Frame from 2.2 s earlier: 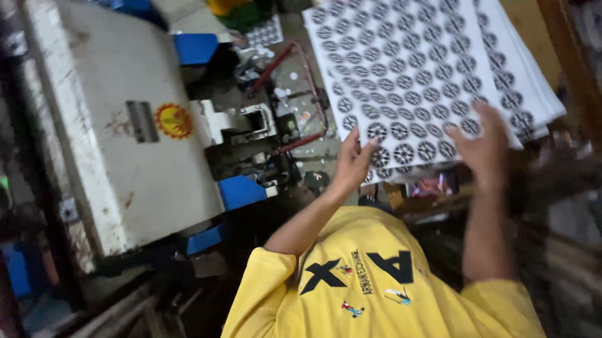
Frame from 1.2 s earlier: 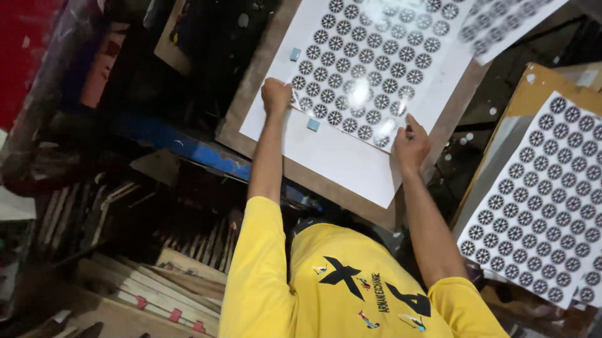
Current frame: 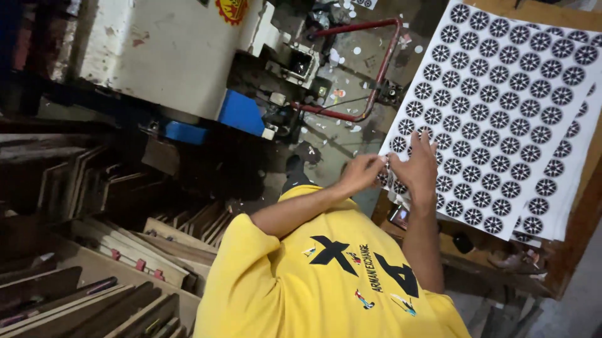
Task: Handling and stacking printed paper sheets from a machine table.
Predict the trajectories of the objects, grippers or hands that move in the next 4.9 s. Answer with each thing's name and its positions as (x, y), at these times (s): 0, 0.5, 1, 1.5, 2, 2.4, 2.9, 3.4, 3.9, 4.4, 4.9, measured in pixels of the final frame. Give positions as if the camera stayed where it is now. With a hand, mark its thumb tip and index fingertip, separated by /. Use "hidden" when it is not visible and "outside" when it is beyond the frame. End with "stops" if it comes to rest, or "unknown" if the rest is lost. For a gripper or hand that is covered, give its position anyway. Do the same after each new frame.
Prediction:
white sheet printed with black wheels: (494, 117) (444, 125) outside outside hidden hidden hidden hidden hidden hidden hidden
white sheet printed with black wheels: hidden (463, 133) (463, 133) (463, 133) (463, 133) (430, 131) (448, 92) outside outside hidden hidden
left hand: (384, 161)/(385, 163) (382, 142)/(393, 118) (238, 42)/(234, 49) (194, 46)/(188, 49) (294, 149)/(300, 148) (392, 185)/(392, 178) (380, 126)/(388, 100) (242, 57)/(249, 67) (218, 41)/(205, 40) (305, 123)/(310, 124) (422, 194)/(424, 192)
right hand: (389, 156)/(417, 131) (463, 204)/(470, 197) (348, 62)/(373, 38) (345, 104)/(358, 85) (391, 159)/(405, 144) (392, 158)/(410, 141) (458, 192)/(457, 191) (359, 83)/(369, 60) (319, 75)/(331, 55) (426, 171)/(457, 159) (450, 176)/(462, 160)

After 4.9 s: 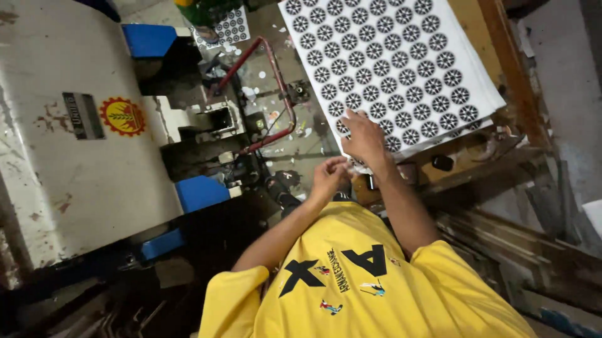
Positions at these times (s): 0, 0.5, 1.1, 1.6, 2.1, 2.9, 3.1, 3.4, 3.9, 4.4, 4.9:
white sheet printed with black wheels: (386, 66) (348, 63) (172, 94) (115, 126) hidden hidden hidden hidden hidden hidden hidden
white sheet printed with black wheels: hidden (416, 59) (416, 59) (416, 59) (416, 59) (356, 67) (304, 81) (187, 77) (173, 101) hidden hidden
white sheet printed with black wheels: hidden hidden hidden hidden hidden (415, 66) (415, 66) (415, 66) (415, 66) (415, 66) (261, 96)
left hand: (346, 165)/(348, 161) (294, 137)/(302, 133) (134, 170)/(133, 174) (93, 200)/(97, 202) (277, 190)/(277, 185) (279, 145)/(276, 124) (218, 168)/(218, 159) (144, 174)/(145, 177) (125, 186)/(119, 191) (199, 178)/(204, 176) (280, 149)/(283, 146)
right hand: (345, 139)/(343, 121) (423, 121)/(432, 105) (198, 146)/(197, 121) (212, 146)/(196, 127) (332, 164)/(339, 129) (409, 124)/(408, 123) (354, 135)/(342, 132) (221, 127)/(218, 108) (215, 135)/(205, 128) (286, 139)/(284, 112) unknown

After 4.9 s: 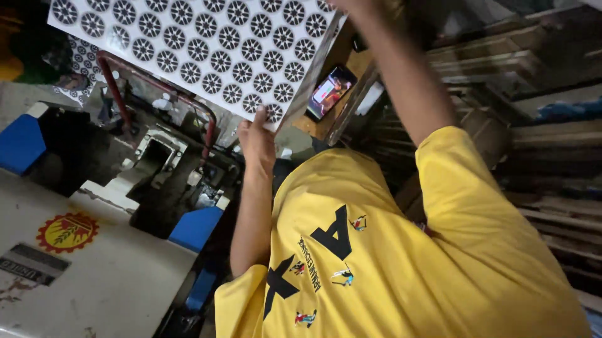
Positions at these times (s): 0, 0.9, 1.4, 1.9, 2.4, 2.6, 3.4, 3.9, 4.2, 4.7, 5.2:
white sheet printed with black wheels: (207, 42) (168, 88) (138, 86) hidden hidden hidden hidden hidden hidden hidden hidden
white sheet printed with black wheels: hidden (283, 36) (283, 36) (283, 36) outside outside (152, 155) (119, 168) (36, 189) hidden hidden
white sheet printed with black wheels: hidden hidden hidden hidden hidden hidden (332, 14) (332, 14) (332, 14) (286, 43) (283, 41)
left hand: (262, 107)/(264, 102) (151, 192)/(160, 191) (154, 184)/(156, 186) (175, 226)/(177, 218) (275, 119)/(275, 114) (268, 115)/(265, 107) (174, 197)/(185, 196) (153, 211)/(159, 213) (126, 251)/(145, 248) (303, 113)/(300, 114) (289, 110)/(293, 118)

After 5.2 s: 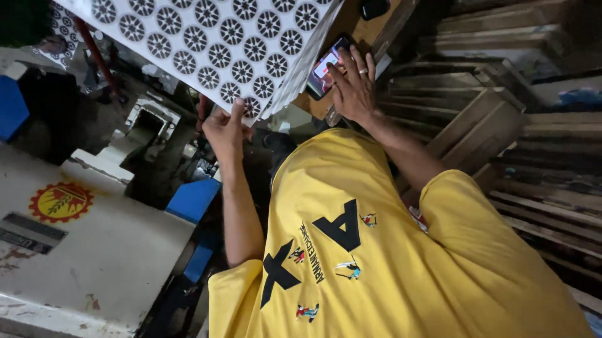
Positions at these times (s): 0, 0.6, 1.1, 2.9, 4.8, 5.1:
white sheet printed with black wheels: (212, 38) (191, 94) (116, 133) hidden hidden hidden
white sheet printed with black wheels: hidden outside outside (285, 39) hidden hidden
white sheet printed with black wheels: hidden hidden hidden hidden (219, 38) (233, 75)
left hand: (240, 103)/(246, 110) (151, 161)/(153, 146) (132, 171)/(139, 175) (221, 131)/(238, 126) (250, 115)/(265, 108) (212, 138)/(211, 120)
right hand: (333, 88)/(330, 68) (305, 39)/(294, 15) (181, 113)/(157, 86) unknown

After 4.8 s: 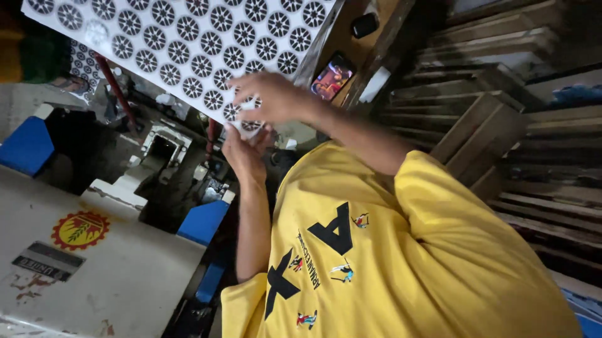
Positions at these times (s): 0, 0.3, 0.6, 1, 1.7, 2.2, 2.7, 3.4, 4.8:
white sheet printed with black wheels: (193, 42) (201, 68) (151, 139) (109, 147) (26, 219) hidden hidden hidden hidden
white sheet printed with black wheels: hidden hidden (328, 7) (328, 7) (328, 7) (232, 34) (230, 81) (159, 101) hidden
white sheet printed with black wheels: hidden hidden hidden hidden hidden hidden hidden (319, 43) (253, 15)
left hand: (232, 123)/(247, 117) (186, 137)/(187, 122) (170, 190)/(180, 180) (148, 180)/(155, 181) (133, 255)/(139, 248) (271, 133)/(275, 131) (205, 139)/(197, 124) (166, 173)/(170, 176) (264, 111)/(276, 111)

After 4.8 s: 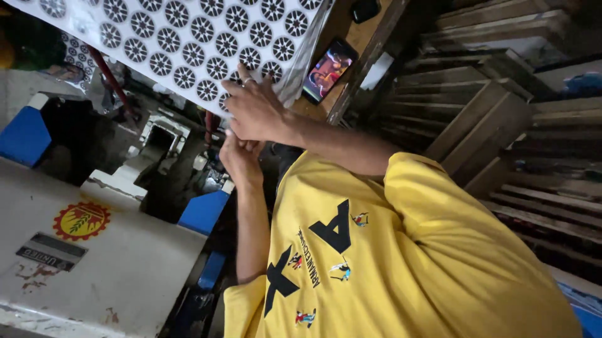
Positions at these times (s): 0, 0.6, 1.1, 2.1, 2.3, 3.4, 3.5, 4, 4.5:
white sheet printed with black wheels: (193, 38) (163, 135) (81, 180) hidden hidden (80, 255) hidden hidden hidden
white sheet printed with black wheels: hidden outside outside outside outside (107, 112) (101, 120) (86, 163) hidden
left hand: (230, 129)/(243, 128) (165, 212)/(169, 196) (138, 216)/(145, 215) (243, 203)/(243, 195) (278, 156)/(282, 149) (143, 237)/(151, 229) (137, 227)/(143, 223) (124, 242)/(131, 245) (218, 226)/(217, 218)
right hand: (239, 121)/(237, 107) (294, 79)/(282, 52) (160, 160)/(146, 145) (278, 143)/(258, 108) (267, 141)/(247, 109) (179, 174)/(161, 154) (161, 174)/(145, 159) (154, 205)/(136, 203) (285, 137)/(275, 96)

